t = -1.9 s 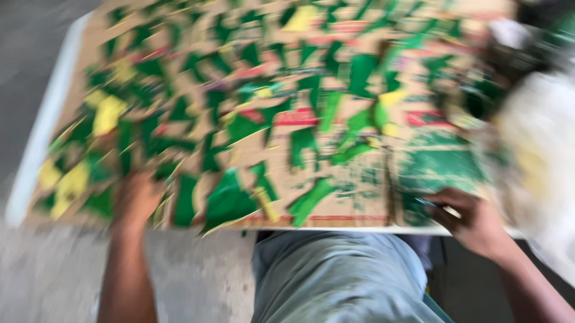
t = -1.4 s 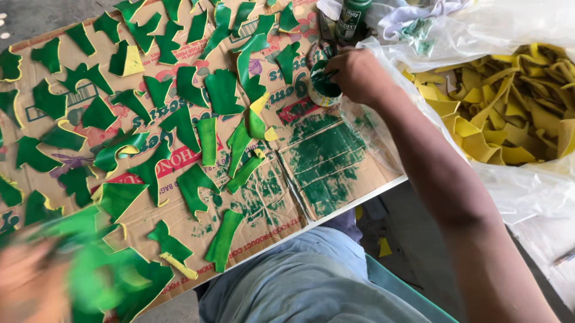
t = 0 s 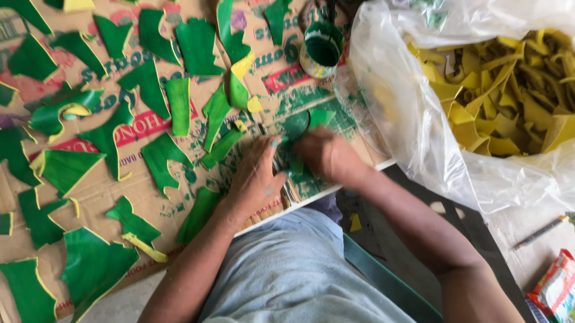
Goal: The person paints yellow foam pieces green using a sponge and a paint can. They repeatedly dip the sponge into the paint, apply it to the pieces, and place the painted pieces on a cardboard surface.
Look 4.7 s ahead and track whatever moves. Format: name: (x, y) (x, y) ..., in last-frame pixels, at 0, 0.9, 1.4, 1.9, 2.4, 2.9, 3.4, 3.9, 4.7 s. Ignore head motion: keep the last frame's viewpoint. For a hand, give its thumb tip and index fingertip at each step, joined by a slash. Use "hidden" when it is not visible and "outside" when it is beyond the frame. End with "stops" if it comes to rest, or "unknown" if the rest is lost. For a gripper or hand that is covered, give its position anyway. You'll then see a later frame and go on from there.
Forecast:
paint-soaked sponge: (308, 140) (305, 140) (331, 115) (296, 153) (310, 167) (304, 146) (314, 159) (325, 185) (313, 126)
forked green foam piece: (310, 130) (309, 143) (318, 129) (305, 147) (307, 144) (304, 149) (308, 144) (311, 144) (305, 151)
left hand: (283, 171)/(277, 137) (286, 173)/(280, 129) (304, 160)/(296, 127) (289, 191)/(282, 153) (293, 183)/(281, 146) (292, 185)/(281, 145) (292, 182)/(284, 145) stops
right hand: (304, 154)/(299, 145) (311, 143)/(307, 135) (332, 123)/(330, 113) (303, 156)/(299, 147) (324, 174)/(317, 164) (317, 139)/(312, 131) (322, 162)/(316, 153) (334, 192)/(327, 181) (316, 130)/(314, 123)

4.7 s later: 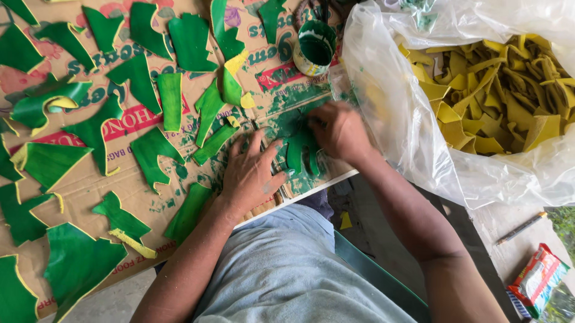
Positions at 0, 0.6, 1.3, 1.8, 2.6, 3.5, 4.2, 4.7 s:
paint-soaked sponge: (310, 121) (295, 172) (334, 178) (342, 149) (290, 175) (307, 166) (326, 105) (290, 37)
small green-stained gripping scrap: hidden hidden (272, 148) outside outside outside (270, 125) hidden
forked green foam piece: (302, 145) (306, 135) (292, 143) (84, 192) outside outside hidden hidden
triangular green foam piece: hidden hidden hidden outside outside outside (287, 148) (285, 144)
left hand: (286, 175)/(279, 139) (282, 180)/(276, 142) (272, 155)/(269, 148) outside outside outside (275, 146)/(270, 127) (275, 170)/(266, 137)
right hand: (313, 124)/(311, 118) (306, 177)/(299, 168) (348, 183)/(340, 175) (346, 150)/(345, 144) (301, 179)/(295, 171) (316, 170)/(309, 161) (331, 116)/(331, 106) (302, 42)/(299, 34)

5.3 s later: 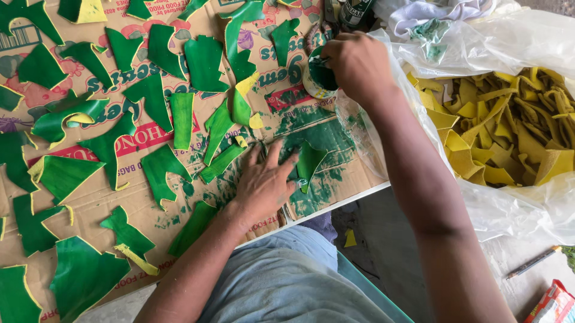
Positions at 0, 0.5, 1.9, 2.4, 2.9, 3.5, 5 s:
paint-soaked sponge: (318, 61) (300, 148) (304, 151) (301, 152) (309, 190) (313, 185) (314, 173)
left hand: (296, 183)/(294, 148) (297, 183)/(287, 145) (303, 194)/(289, 142) (303, 193)/(289, 144) (295, 200)/(293, 150) (296, 193)/(294, 147) (297, 188)/(290, 145)
right hand: (333, 55)/(327, 55) (305, 154)/(301, 146) (306, 153)/(303, 145) (310, 156)/(304, 148) (318, 197)/(312, 186) (327, 197)/(320, 184) (326, 177)/(322, 168)

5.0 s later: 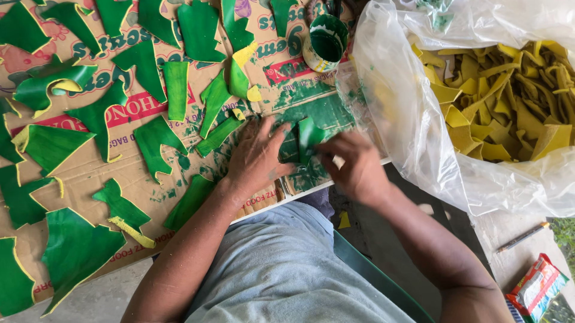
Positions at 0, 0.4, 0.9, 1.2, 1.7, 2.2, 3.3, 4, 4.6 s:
paint-soaked sponge: (312, 153) (331, 116) (345, 127) (343, 120) (283, 124) (246, 154) (282, 145) (331, 120) (343, 35)
small green-stained gripping scrap: hidden hidden (290, 130) (233, 119) outside outside outside (272, 140) hidden
triangular green foam piece: (308, 136) (308, 137) (304, 142) (272, 126) outside outside outside outside hidden
long flared green foam piece: hidden hidden hidden outside outside outside outside (288, 134) (306, 129)
left hand: (294, 169)/(287, 123) (292, 172)/(286, 130) (292, 131)/(289, 127) (244, 121)/(247, 112) outside outside outside (267, 145)/(268, 112) (291, 152)/(299, 131)
right hand: (324, 157)/(320, 147) (330, 123)/(330, 116) (348, 134)/(350, 124) (347, 129)/(347, 122) (292, 132)/(293, 122) (252, 161)/(252, 149) (290, 152)/(289, 137) (339, 127)/(341, 118) (351, 42)/(355, 31)

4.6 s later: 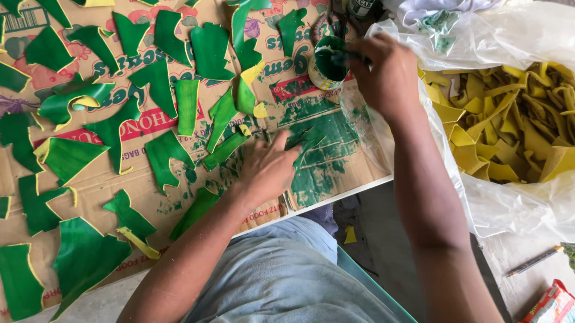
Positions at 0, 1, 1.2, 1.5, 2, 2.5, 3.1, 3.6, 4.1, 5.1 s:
paint-soaked sponge: (340, 57) (306, 138) (327, 104) (310, 132) (297, 164) (291, 160) (321, 132) (288, 136) (323, 101) (353, 99)
small green-stained gripping scrap: hidden hidden hidden hidden (280, 158) (278, 159) (276, 158) (276, 159) (270, 146) outside
long flared green foam piece: (307, 144) (302, 152) (307, 147) (301, 150) (305, 141) (303, 133) (298, 139) (287, 132) (295, 143) outside
left hand: (291, 166)/(300, 145) (294, 171)/(293, 153) (290, 172)/(292, 153) (291, 169)/(288, 152) (276, 164)/(278, 152) (278, 166)/(277, 157) (275, 167)/(276, 157) (274, 164)/(273, 157) (268, 152)/(269, 147) outside
right hand: (348, 63)/(351, 53) (311, 140)/(309, 133) (331, 106)/(330, 98) (311, 135)/(311, 128) (311, 169)/(304, 161) (298, 164)/(295, 155) (331, 141)/(329, 132) (292, 139)/(290, 134) (328, 107)/(329, 98) (347, 114)/(348, 109)

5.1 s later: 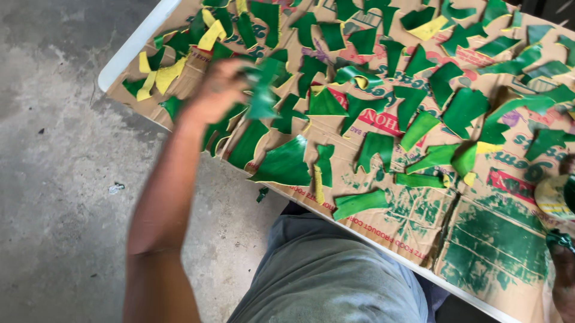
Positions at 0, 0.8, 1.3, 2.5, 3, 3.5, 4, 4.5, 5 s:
paint-soaked sponge: (559, 240) (518, 224) (508, 222) (543, 244) (530, 233) (499, 234) (509, 209) (534, 209) (503, 221)
small green-stained gripping scrap: (250, 75) (175, 59) hidden hidden hidden hidden hidden hidden hidden
long flared green foam piece: (263, 88) (186, 78) hidden hidden hidden hidden hidden hidden hidden
tapered green foam piece: (198, 27) (198, 27) (200, 28) (486, 225) (499, 228) (494, 225) (493, 228) (501, 226) (488, 227)
left hand: (256, 79)/(263, 71) (176, 66)/(172, 52) (217, 66)/(208, 50) (451, 245)/(453, 232) (461, 215)/(472, 216) (452, 211)/(467, 215) (461, 227)/(495, 198) (457, 226)/(492, 197) (462, 211)/(491, 208)
right hand: (539, 247)/(543, 245) (522, 239)/(531, 234) (513, 236)/(523, 229) (547, 255)/(553, 247) (523, 239)/(527, 230) (509, 248)/(511, 237) (511, 220)/(514, 211) (532, 214)/(537, 208) (502, 227)/(506, 222)

